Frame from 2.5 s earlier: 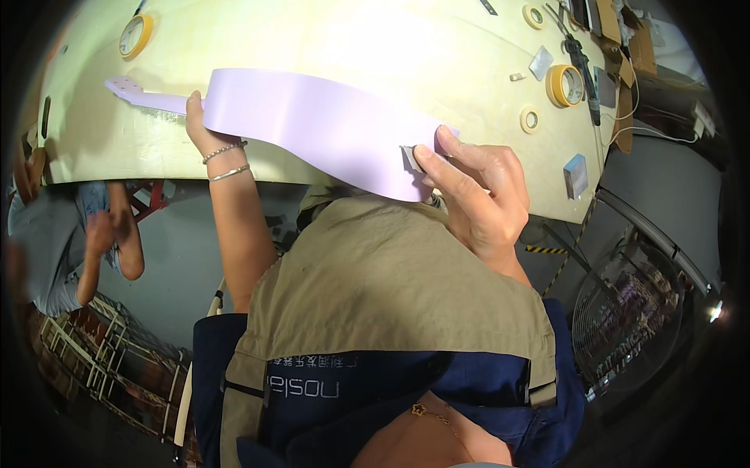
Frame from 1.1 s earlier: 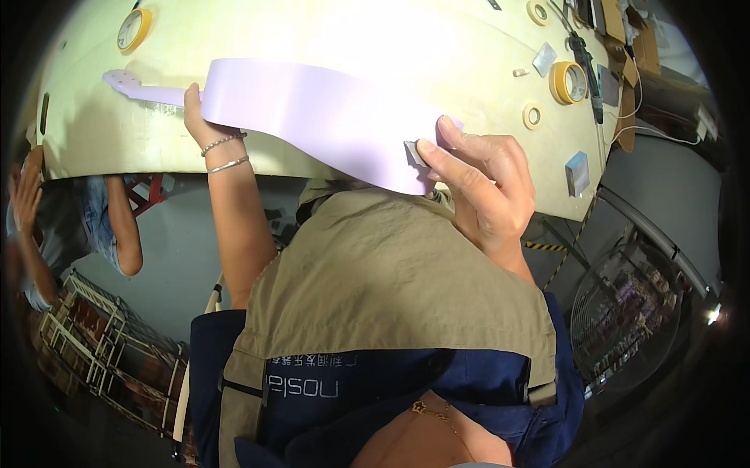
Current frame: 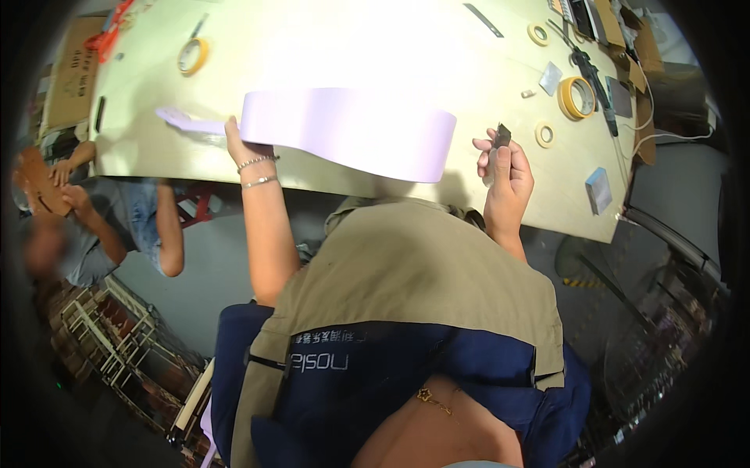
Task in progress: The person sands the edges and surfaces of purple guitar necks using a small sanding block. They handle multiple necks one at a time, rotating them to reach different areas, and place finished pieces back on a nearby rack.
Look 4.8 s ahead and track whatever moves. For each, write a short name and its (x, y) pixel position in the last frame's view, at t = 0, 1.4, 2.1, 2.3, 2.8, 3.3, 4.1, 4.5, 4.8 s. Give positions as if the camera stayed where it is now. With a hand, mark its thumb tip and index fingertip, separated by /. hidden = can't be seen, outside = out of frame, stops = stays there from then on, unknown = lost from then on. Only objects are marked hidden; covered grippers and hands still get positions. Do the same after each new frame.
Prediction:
purple ukulele: (328, 124) (254, 154) (294, 135) (306, 129) (337, 113) (361, 117) (330, 59) (383, 64) (386, 73)
small gray sanding piece: (500, 139) (406, 101) (471, 122) (488, 129) (503, 133) (500, 131) (494, 129) (506, 113) (476, 92)
left hand: (231, 114)/(250, 106) (165, 196)/(177, 172) (171, 145)/(186, 124) (170, 128)/(195, 103) (137, 117)/(191, 61) (102, 149)/(182, 44) unknown
right hand: (503, 143)/(486, 134) (413, 101)/(402, 109) (472, 124)/(458, 128) (490, 133)/(475, 134) (499, 138)/(486, 141) (477, 144)/(473, 137) (502, 125)/(489, 113) (512, 112)/(496, 98) (437, 99)/(461, 83)

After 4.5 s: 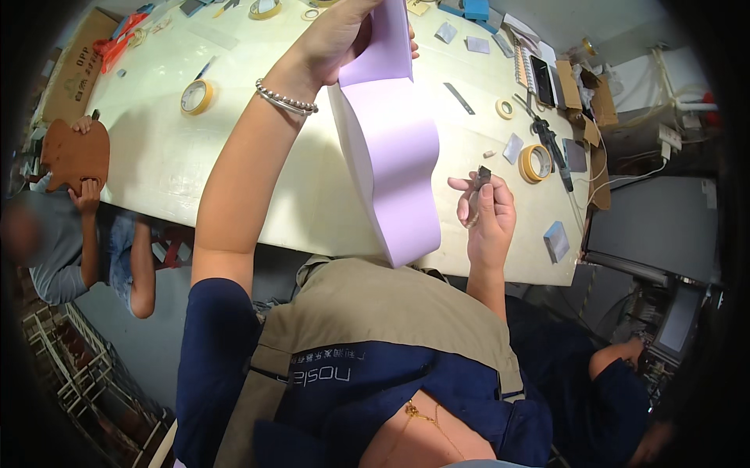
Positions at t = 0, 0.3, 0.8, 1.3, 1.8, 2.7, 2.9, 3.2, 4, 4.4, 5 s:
purple ukulele: (393, 146) (390, 152) (387, 153) (388, 152) (354, 160) (411, 148) (409, 145) (404, 150) (414, 147) (419, 140) (410, 143)
small gray sanding piece: (479, 185) (458, 169) (449, 173) (449, 172) (447, 164) hidden hidden hidden hidden hidden hidden
small cream tape roll: (507, 199) (507, 199) (507, 199) (507, 199) (507, 199) (487, 96) (474, 72) (471, 78) (500, 62) (501, 68) (474, 58)
short strip of tape: hidden hidden hidden hidden hidden hidden hidden (447, 82) (460, 82) (445, 98) (401, 99)
left hand: outside (373, 1)/(401, 15) (381, 85)/(358, 5) (362, 84)/outside (358, 38)/(332, 22) (438, 67)/(453, 50) (444, 79)/(456, 50) (437, 76)/(440, 65) (452, 80)/(447, 66) (414, 14)/(453, 27) outside/(454, 27)
right hand: (484, 184)/(471, 173) (428, 176)/(445, 161) (415, 181)/(435, 163) (415, 181)/(434, 164) (449, 168)/(442, 165) (476, 115)/(479, 109) (457, 99)/(463, 87) (451, 96)/(461, 88) (465, 86)/(482, 65) (455, 101)/(462, 98) (411, 99)/(439, 92)

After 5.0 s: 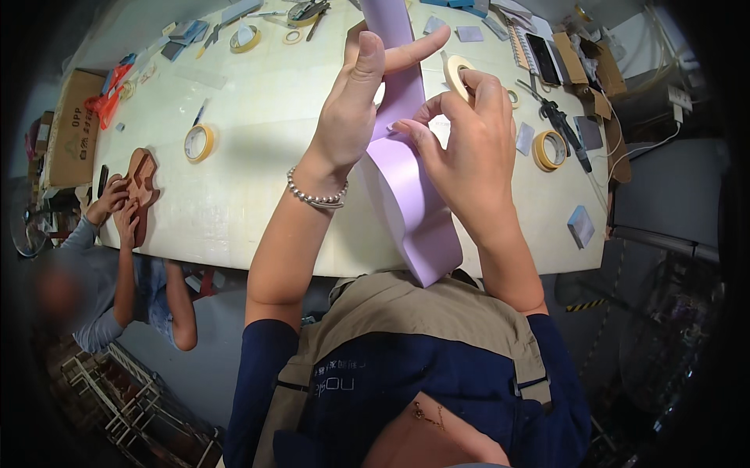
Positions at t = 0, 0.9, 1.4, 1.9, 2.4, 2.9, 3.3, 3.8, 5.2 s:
purple ukulele: (407, 185) (404, 181) (410, 209) (413, 192) (413, 184) (413, 186) stops
small gray sanding piece: hidden (474, 169) (475, 151) (478, 187) (459, 188) stops
small cream tape roll: (459, 78) (526, 178) (526, 178) (526, 178) (526, 178) hidden hidden hidden hidden
short strip of tape: (393, 129) (397, 144) (399, 154) (410, 147) stops
left hand: (359, 33)/(433, 37) (394, 60)/(361, 12) (404, 95)/(373, 37) (425, 42)/(386, 27) (417, 84)/(392, 45) (428, 79)/(393, 51) (415, 77)/(391, 50) (439, 90)/(397, 50) (438, 78)/(403, 43)
right hand: (403, 127)/(431, 113) (479, 178)/(482, 169) (476, 158)/(475, 152) (475, 189)/(454, 175) (463, 198)/(447, 176) (468, 205)/(447, 176) (467, 204)/(448, 172) (473, 206)/(448, 174) (479, 202)/(450, 171)

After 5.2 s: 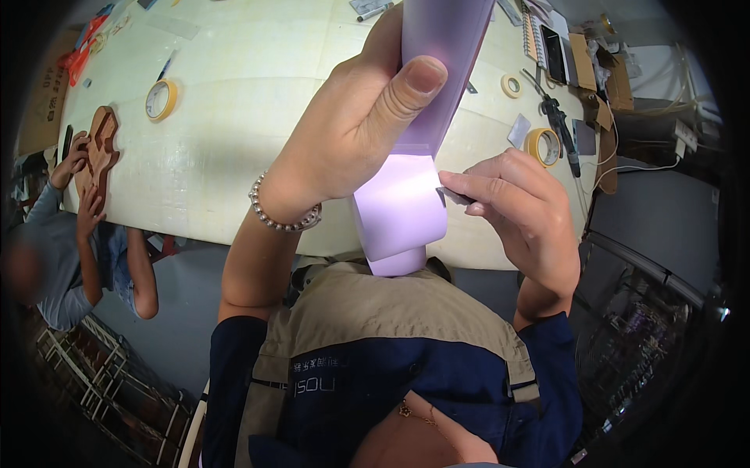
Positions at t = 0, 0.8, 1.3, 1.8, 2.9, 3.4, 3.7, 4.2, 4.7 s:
purple ukulele: (400, 201) (405, 190) (415, 182) (414, 175) (419, 169) (422, 164) stops
small gray sanding piece: (455, 197) (532, 138) (535, 128) (541, 121) (532, 130) (529, 132) (529, 133) (524, 133) (522, 134)
left hand: (498, 76)/(421, 4) (461, 44)/(441, 14) (463, 33)/(450, 6) (413, 16)/outside (417, 24)/outside (419, 29)/outside (420, 31)/(433, 22) stops
right hand: (474, 210)/(448, 173) (540, 147)/(528, 122) (537, 145)/(528, 123) (540, 143)/(532, 118) (538, 138)/(526, 128) (539, 135)/(521, 130) (539, 132)/(519, 129) (529, 141)/(519, 128) (532, 134)/(516, 111)

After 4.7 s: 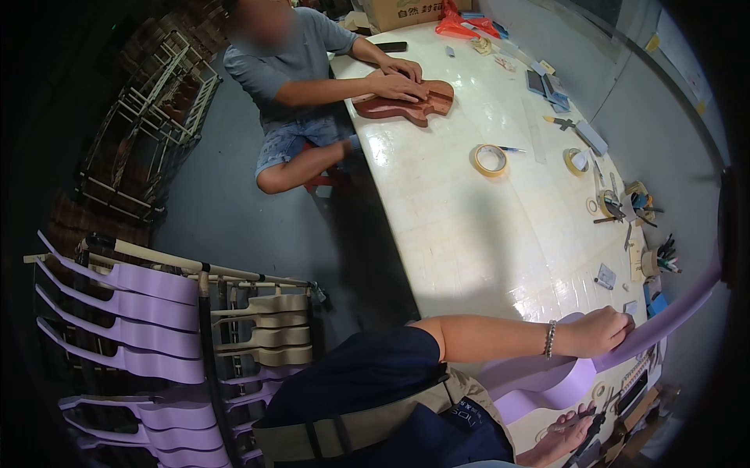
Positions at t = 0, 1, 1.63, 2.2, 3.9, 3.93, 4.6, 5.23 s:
small gray sanding piece: (585, 414) (585, 415) (585, 413) (584, 413) (555, 400) (555, 398) (555, 388) (555, 388)
left hand: (622, 332)/(627, 331) (624, 333)/(628, 333) (623, 330)/(627, 331) (624, 331)/(627, 332) (632, 347)/(631, 323) (630, 348)/(630, 321) (627, 355)/(625, 325) (628, 354)/(626, 322)
right hand: (589, 418)/(594, 401) (588, 419)/(594, 402) (588, 415)/(593, 401) (586, 417)/(592, 402) (545, 407)/(565, 401) (545, 405)/(566, 399) (545, 401)/(565, 390) (549, 399)/(565, 391)

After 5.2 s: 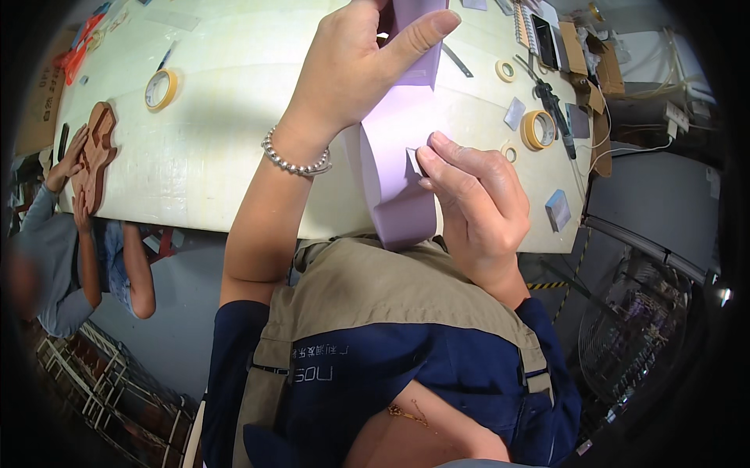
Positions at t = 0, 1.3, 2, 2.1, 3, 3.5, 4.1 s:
right hand: (431, 172)/(428, 151) (427, 184)/(429, 160) (426, 184)/(428, 159) (426, 185)/(428, 160) (432, 185)/(433, 160) (428, 188)/(432, 160) (432, 179)/(434, 155)

